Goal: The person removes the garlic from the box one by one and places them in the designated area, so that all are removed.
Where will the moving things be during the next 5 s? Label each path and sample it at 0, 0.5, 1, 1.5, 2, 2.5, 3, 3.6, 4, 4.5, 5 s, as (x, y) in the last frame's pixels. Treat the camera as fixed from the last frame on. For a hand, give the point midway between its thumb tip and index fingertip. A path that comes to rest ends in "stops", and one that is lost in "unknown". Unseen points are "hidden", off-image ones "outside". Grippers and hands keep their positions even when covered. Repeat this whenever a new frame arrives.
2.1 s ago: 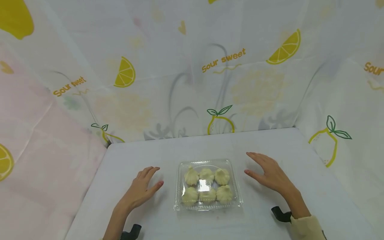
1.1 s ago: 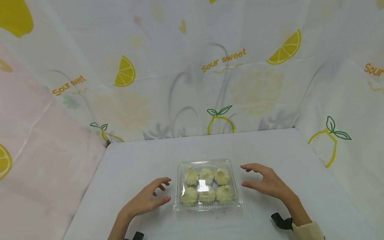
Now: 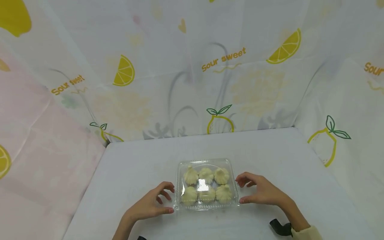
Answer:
clear plastic clamshell box lid: (206, 184) (206, 184) (206, 184) (207, 184) (207, 184) (207, 183) (208, 182) (208, 178) (208, 168) (205, 151) (205, 143)
left hand: (169, 199) (170, 200) (170, 201) (170, 202) (170, 202) (171, 202) (173, 204) (171, 191) (169, 177) (168, 158) (169, 150)

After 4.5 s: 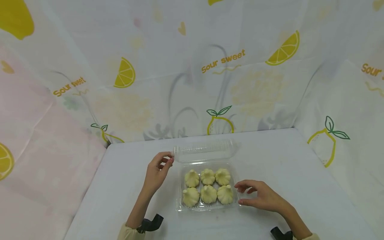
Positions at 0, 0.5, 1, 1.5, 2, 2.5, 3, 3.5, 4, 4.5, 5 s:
clear plastic clamshell box lid: (205, 151) (205, 144) (204, 141) (204, 139) (204, 139) (204, 140) (204, 141) (204, 144) (204, 147) stops
left hand: (168, 158) (169, 150) (171, 150) (171, 151) (171, 153) (172, 155) (173, 156) (173, 157) (173, 158) (173, 160) (172, 167)

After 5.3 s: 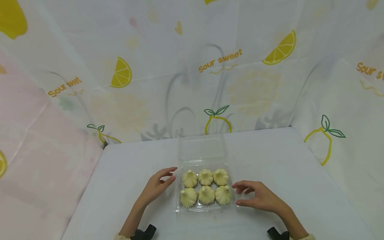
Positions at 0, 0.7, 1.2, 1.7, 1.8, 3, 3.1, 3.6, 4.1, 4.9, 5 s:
white garlic bulb: (223, 195) (223, 195) (223, 195) (223, 195) (223, 195) (223, 195) (223, 195) (223, 195) (223, 195) (228, 185) (230, 182)
left hand: (171, 174) (170, 192) (170, 195) stops

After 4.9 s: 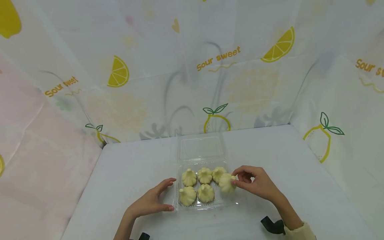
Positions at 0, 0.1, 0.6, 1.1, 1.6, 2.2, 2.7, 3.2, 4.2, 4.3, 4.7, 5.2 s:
white garlic bulb: (227, 183) (229, 181) (236, 174) (241, 170) stops
right hand: (230, 181) (232, 178) (239, 172) (244, 167) (245, 166) (243, 166) (241, 168) (241, 168) (235, 167) (233, 169) (226, 173) (219, 178)

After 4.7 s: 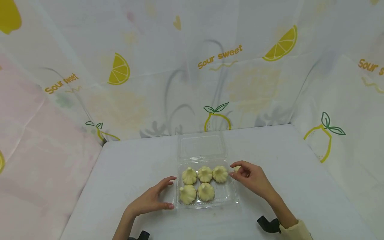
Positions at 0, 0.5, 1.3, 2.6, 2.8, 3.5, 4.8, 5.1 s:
white garlic bulb: (206, 192) (206, 192) (206, 192) (206, 192) (206, 192) (206, 193) (210, 191) (214, 187)
right hand: (227, 172) (219, 177) (210, 184) (200, 190) (200, 190) (199, 191) (204, 187) (208, 183)

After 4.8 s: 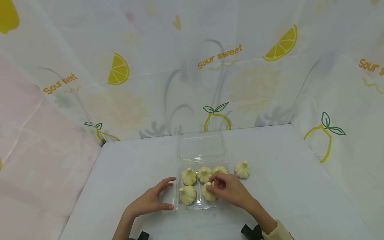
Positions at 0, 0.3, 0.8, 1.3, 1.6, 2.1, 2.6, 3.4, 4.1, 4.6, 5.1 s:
white garlic bulb: (210, 191) (214, 188) (221, 180) (231, 171) (237, 167) (247, 160) (254, 158) (259, 161) (260, 168) (258, 170) (258, 170)
right hand: (204, 188) (208, 183) (217, 176) (229, 167) (235, 162) (247, 155) (254, 152) (258, 155) (257, 162) stops

